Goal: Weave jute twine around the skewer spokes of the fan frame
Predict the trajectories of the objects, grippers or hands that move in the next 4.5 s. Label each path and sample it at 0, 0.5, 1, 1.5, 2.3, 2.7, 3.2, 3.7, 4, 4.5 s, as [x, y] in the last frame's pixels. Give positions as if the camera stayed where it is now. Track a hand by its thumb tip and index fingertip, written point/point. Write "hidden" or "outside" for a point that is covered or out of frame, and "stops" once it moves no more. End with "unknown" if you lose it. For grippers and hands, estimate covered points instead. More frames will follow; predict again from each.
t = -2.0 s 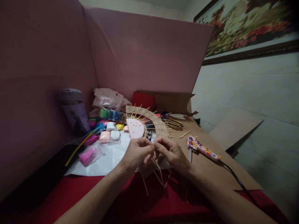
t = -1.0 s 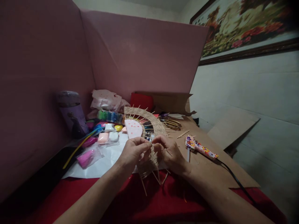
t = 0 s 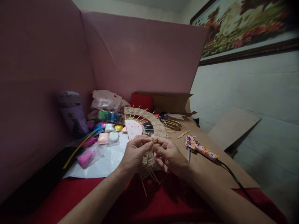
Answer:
strand of jute twine: [153, 142] [151, 144] [154, 143] [152, 146] [155, 145] [152, 147] [149, 148] stops
left hand: [155, 143]/[154, 142] [151, 139]/[150, 139] [155, 143]/[152, 145] [153, 141]/[150, 146] [158, 142]/[159, 137] [153, 141]/[156, 144] [152, 141]/[146, 146] stops
right hand: [153, 145]/[148, 144] [154, 143]/[154, 148] [156, 142]/[157, 144] [153, 147]/[155, 148] [156, 140]/[156, 144] [152, 146]/[154, 149] [150, 147]/[152, 150] [149, 147]/[151, 154] stops

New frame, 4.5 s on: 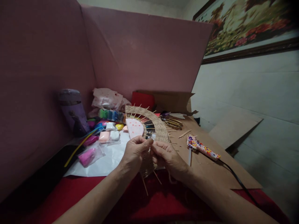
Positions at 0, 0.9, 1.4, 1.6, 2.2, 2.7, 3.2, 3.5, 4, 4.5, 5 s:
woven semicircular fan frame with skewer spokes: [144, 128] [144, 128] [144, 128] [144, 128] [145, 130] [143, 122] [137, 126] [131, 126] [129, 125] [130, 127] [128, 117]
strand of jute twine: [151, 147] [153, 145] [151, 143] [152, 140] [172, 148] [172, 142] [167, 144] [166, 145] [171, 153] [172, 157] [173, 161]
left hand: [154, 140]/[147, 146] [152, 139]/[151, 146] [151, 141]/[152, 145] [145, 134]/[149, 135] [139, 131]/[137, 129] [131, 125]/[130, 119] [130, 125]/[130, 122] [125, 123]/[125, 119] [123, 123]/[124, 121] [123, 125]/[123, 123] [121, 120]/[121, 117]
right hand: [152, 144]/[153, 155] [155, 143]/[154, 153] [153, 142]/[155, 150] [154, 139]/[155, 147] [176, 124]/[169, 131] [169, 122]/[168, 124] [166, 125]/[164, 129] [161, 130]/[159, 132] [164, 129]/[164, 129] [161, 133]/[159, 132] [161, 135]/[158, 136]

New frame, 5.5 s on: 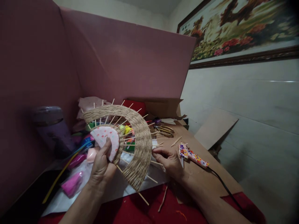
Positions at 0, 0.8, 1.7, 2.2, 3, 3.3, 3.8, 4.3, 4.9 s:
woven semicircular fan frame with skewer spokes: [120, 135] [124, 132] [116, 126] [117, 124] [120, 124] [117, 125] [117, 126] stops
strand of jute twine: [167, 185] [167, 187] [162, 172] [169, 172] [161, 155] [159, 154] [154, 154] [151, 159] [161, 166]
left hand: [113, 140]/[114, 134] [116, 135]/[120, 132] [118, 138]/[116, 132] [116, 135]/[117, 132] [120, 132]/[121, 125] [116, 135]/[119, 127] [118, 134]/[120, 128] [117, 135]/[120, 130] [115, 135]/[117, 132]
right hand: [154, 154]/[151, 153] [155, 150]/[154, 148] [156, 152]/[154, 154] [158, 150]/[155, 152] [158, 150]/[157, 149] [154, 155]/[154, 154] [155, 155]/[153, 160] [152, 162]/[150, 166] [158, 150]/[156, 150]

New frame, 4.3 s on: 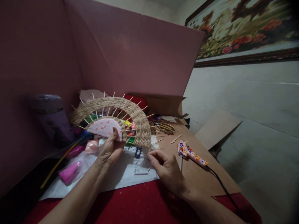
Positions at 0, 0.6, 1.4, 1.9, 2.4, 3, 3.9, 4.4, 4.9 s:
woven semicircular fan frame with skewer spokes: [116, 119] [116, 120] [118, 122] [124, 124] [125, 125] [123, 124] [132, 127] [135, 128] hidden
strand of jute twine: [149, 153] [158, 161] [160, 167] [160, 166] [161, 164] [156, 154] hidden hidden hidden
left hand: [116, 129]/[120, 123] [114, 128]/[116, 125] [116, 128]/[119, 128] [121, 130]/[125, 130] [121, 129]/[124, 130] [118, 128]/[121, 128] [126, 135]/[129, 133] [132, 139]/[131, 131] unknown
right hand: [150, 156]/[147, 160] [157, 146]/[154, 145] [159, 144]/[158, 145] [158, 146]/[156, 145] [157, 145]/[156, 145] [155, 143]/[154, 146] [157, 149]/[155, 147] [161, 157]/[157, 152] [145, 162]/[146, 166]

